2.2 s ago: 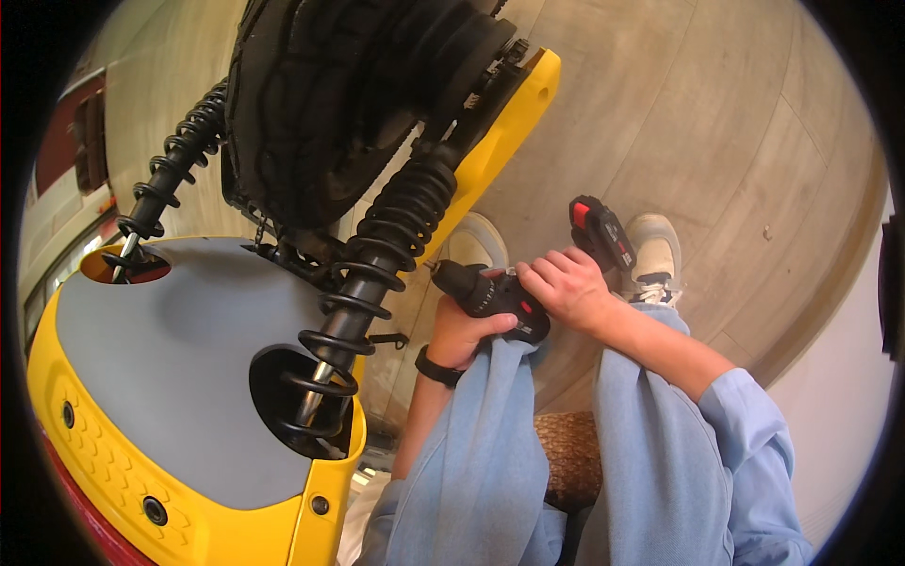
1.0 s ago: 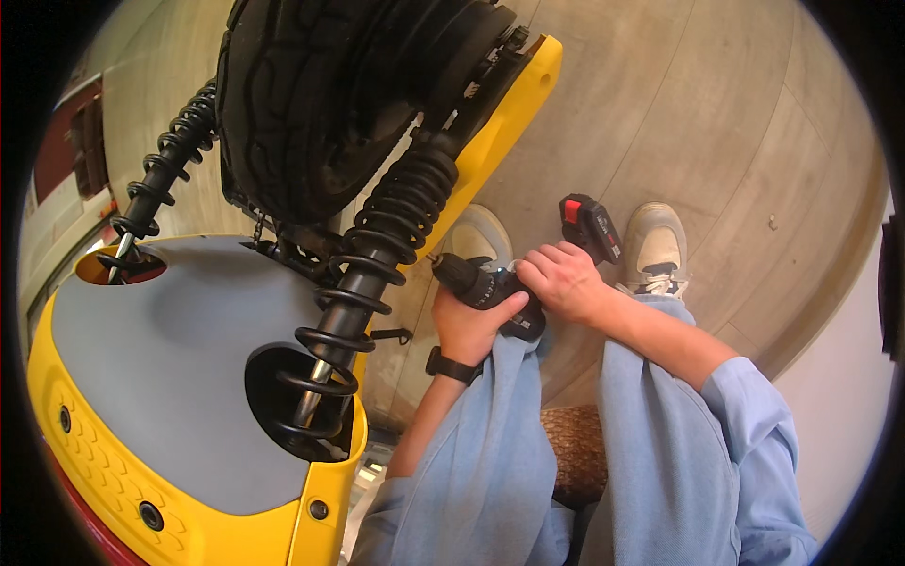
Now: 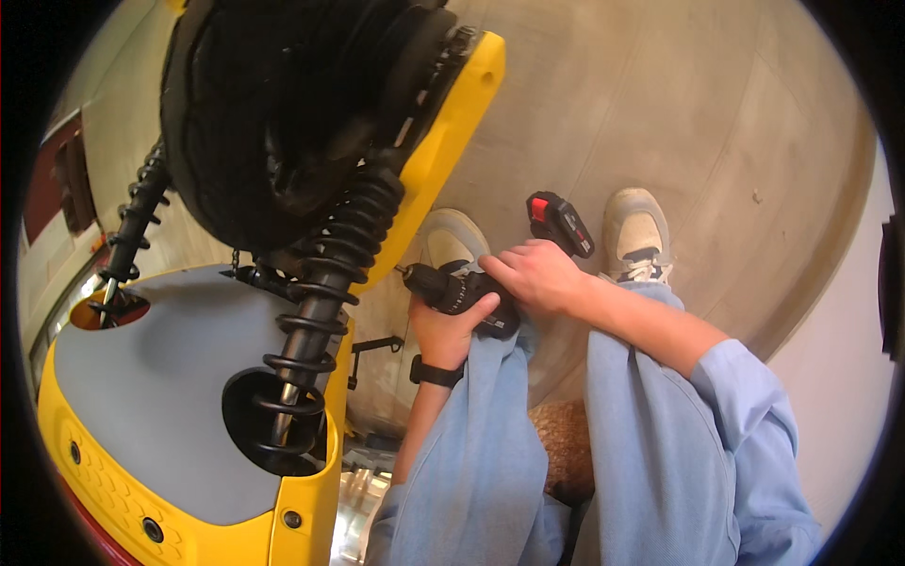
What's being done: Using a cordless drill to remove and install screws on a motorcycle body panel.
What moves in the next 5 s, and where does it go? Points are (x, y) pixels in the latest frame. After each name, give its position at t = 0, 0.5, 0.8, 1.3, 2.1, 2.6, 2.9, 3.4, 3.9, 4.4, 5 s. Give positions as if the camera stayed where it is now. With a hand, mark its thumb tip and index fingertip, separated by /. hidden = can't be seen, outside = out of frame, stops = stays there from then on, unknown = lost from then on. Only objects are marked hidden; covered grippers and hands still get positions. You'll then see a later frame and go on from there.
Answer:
black and red cordless drill: (498, 283) (502, 278) (506, 273) (530, 287) (613, 224) (594, 210) (602, 204) (602, 197) (592, 214) stops
left hand: (492, 301)/(458, 278) (488, 297)/(462, 281) (420, 273)/(414, 256) (382, 278)/(384, 262) (350, 284)/(393, 269) (321, 276)/(369, 248) (346, 270)/(395, 244) (371, 267)/(414, 238) (349, 274)/(385, 286) (349, 272)/(387, 283) (351, 273)/(390, 280)
right hand: (507, 287)/(492, 269) (503, 283)/(490, 268) (511, 266)/(486, 255) (537, 278)/(511, 266) (610, 254)/(563, 227) (588, 245)/(541, 221) (593, 221)/(552, 216) (590, 213)/(556, 203) (576, 253)/(536, 226) stops

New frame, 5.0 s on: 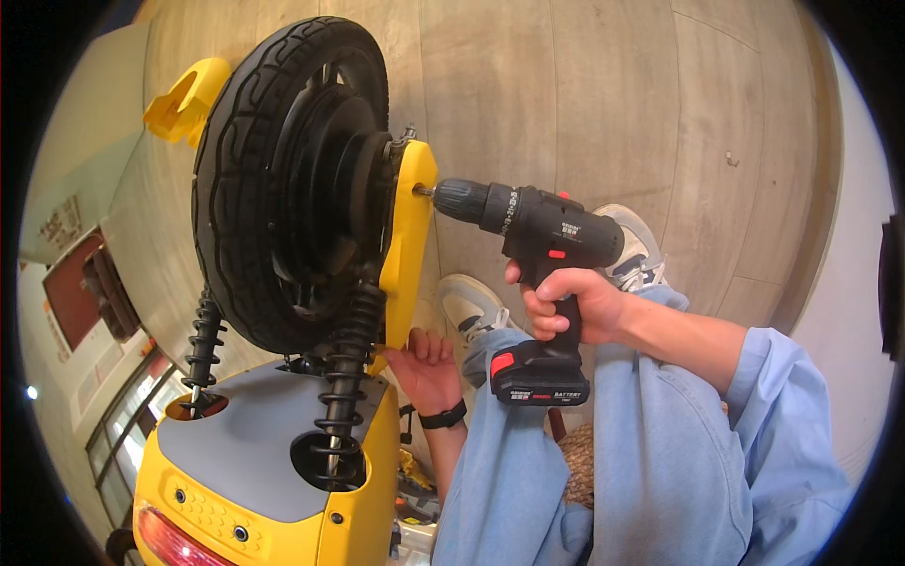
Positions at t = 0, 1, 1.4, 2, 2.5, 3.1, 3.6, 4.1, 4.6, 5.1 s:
right hand: (545, 292)/(510, 279) (542, 292)/(507, 280) (545, 296)/(511, 284) (545, 293)/(510, 282) (541, 294)/(515, 281) (540, 292)/(513, 281) (534, 256)/(514, 271) (536, 287)/(511, 265) stops

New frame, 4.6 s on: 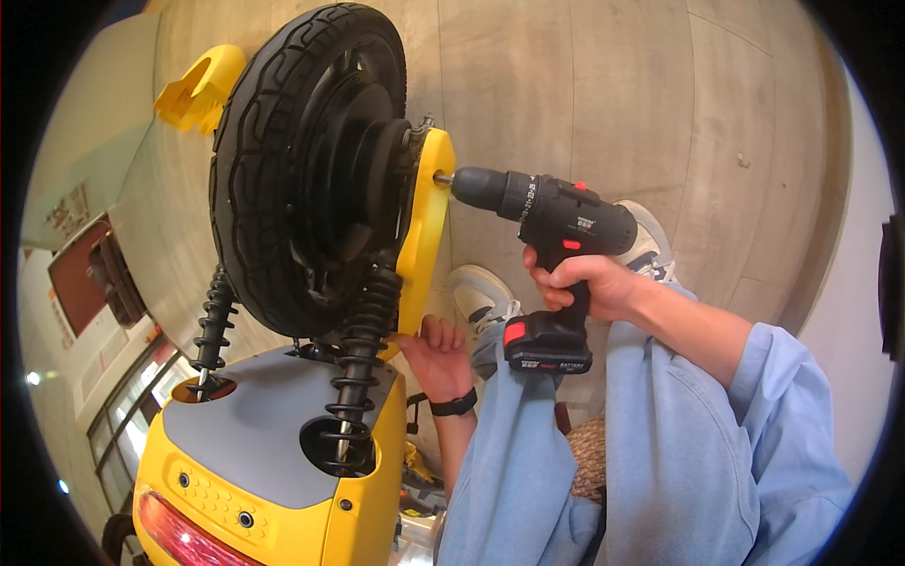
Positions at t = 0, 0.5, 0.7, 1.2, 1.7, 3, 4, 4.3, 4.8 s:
black and red cordless drill: (566, 245) (564, 246) (568, 244) (569, 242) (579, 269) (570, 329) (554, 325) (549, 320) (547, 334)
small black screw: hidden hidden hidden hidden (444, 328) (437, 321) (430, 320) (428, 325) (422, 325)
left hand: (391, 337)/(427, 338) (392, 338)/(425, 324) (393, 337)/(426, 324) (391, 340)/(427, 337) (435, 334)/(431, 309) (429, 331)/(431, 307) (426, 331)/(428, 315) (424, 334)/(427, 320) (417, 334)/(424, 324)
right hand: (558, 280)/(534, 264) (555, 284)/(525, 253) (556, 280)/(523, 253) (554, 273)/(527, 237) (577, 302)/(547, 275) (566, 322)/(548, 306) (557, 319)/(533, 302) (552, 310)/(531, 303) (548, 322)/(530, 313)

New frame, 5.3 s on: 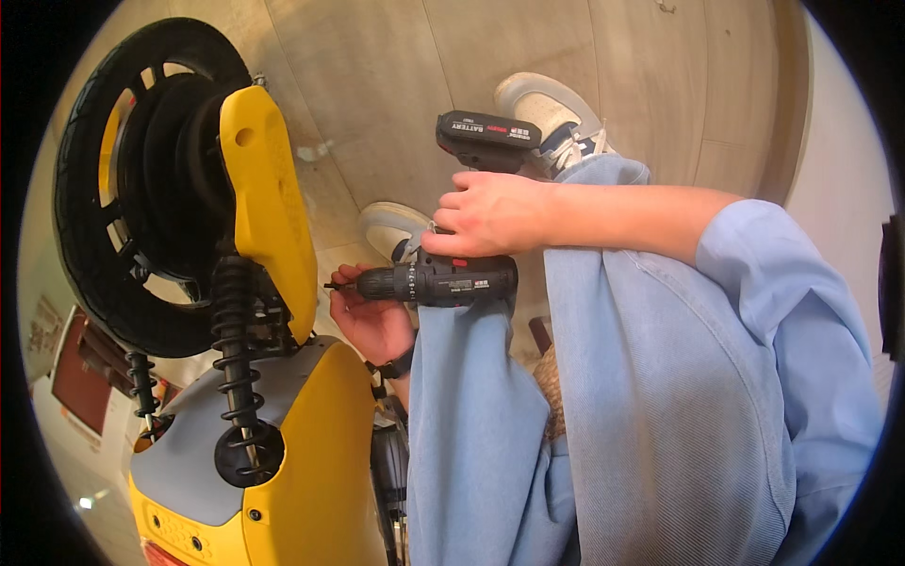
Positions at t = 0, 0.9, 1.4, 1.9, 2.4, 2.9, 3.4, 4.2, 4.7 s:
black and red cordless drill: (464, 253) (451, 239) (452, 237) (450, 232) (450, 230) (451, 232) (453, 230) (445, 234) (452, 238)
left hand: (331, 293)/(331, 280) (340, 290)/(327, 282) (343, 285)/(323, 283) (303, 331)/(321, 279) (308, 323)/(319, 279) (307, 323)/(319, 278) (341, 288)/(335, 268) (356, 280)/(346, 261) (430, 262)/(409, 242)
right hand: (464, 239)/(445, 233) (458, 231)/(437, 230) (460, 231)/(436, 229) (452, 224)/(432, 224) (449, 226)/(428, 222) (456, 236)/(433, 227) (456, 234)/(434, 227) (457, 236)/(432, 230) (457, 238)/(440, 235)

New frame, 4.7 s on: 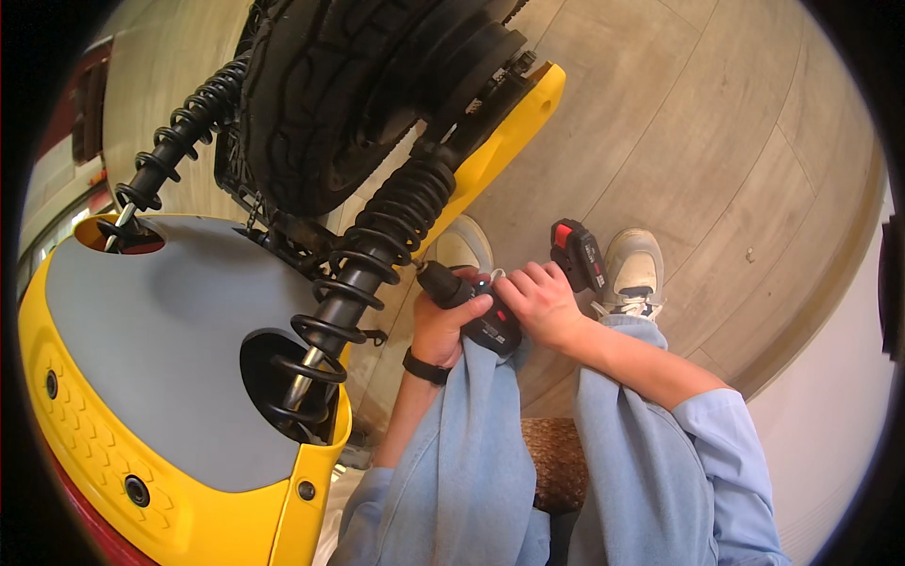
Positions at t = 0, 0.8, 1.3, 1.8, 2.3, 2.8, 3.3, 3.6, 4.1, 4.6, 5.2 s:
left hand: (487, 302)/(475, 272) (480, 299)/(468, 276) (480, 302)/(468, 279) (479, 301)/(468, 278) (478, 302)/(469, 279) (449, 289)/(451, 259) (389, 266)/(399, 247) (392, 265)/(404, 247) stops
right hand: (510, 299)/(503, 286) (504, 300)/(499, 289) (506, 304)/(500, 293) (505, 306)/(500, 293) (507, 308)/(500, 295) (509, 297)/(501, 286) (516, 295)/(507, 286) (519, 297)/(509, 284) (528, 300)/(516, 284) stops

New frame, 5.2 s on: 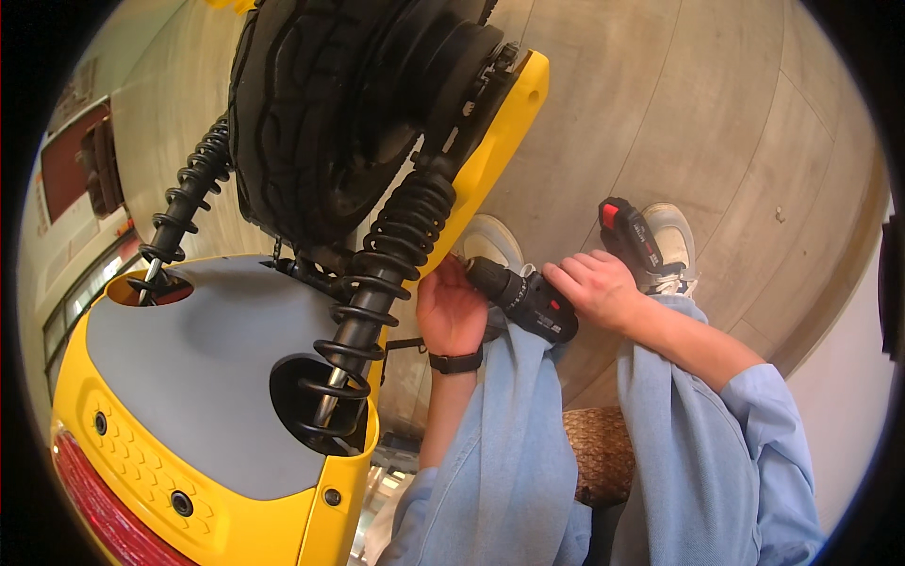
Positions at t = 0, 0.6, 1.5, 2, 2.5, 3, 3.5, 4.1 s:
black and red cordless drill: (561, 290) (566, 291) (609, 260) (600, 289) (597, 277) (594, 295) (614, 246) (598, 250)
small black screw: hidden (439, 274) (447, 301) (463, 260) (445, 271) hidden hidden hidden
left hand: (426, 271)/(433, 257) (432, 289)/(431, 269) (437, 316)/(434, 298) (448, 270)/(455, 257) (434, 271)/(441, 264) (434, 244)/(455, 251) (528, 180)/(538, 206) (507, 180)/(518, 173)
right hand: (565, 288)/(551, 271) (570, 286)/(555, 269) (595, 263)/(605, 223) (593, 299)/(588, 254) (593, 292)/(594, 247) (591, 310)/(589, 267) (598, 271)/(593, 279) (565, 271)/(584, 293)

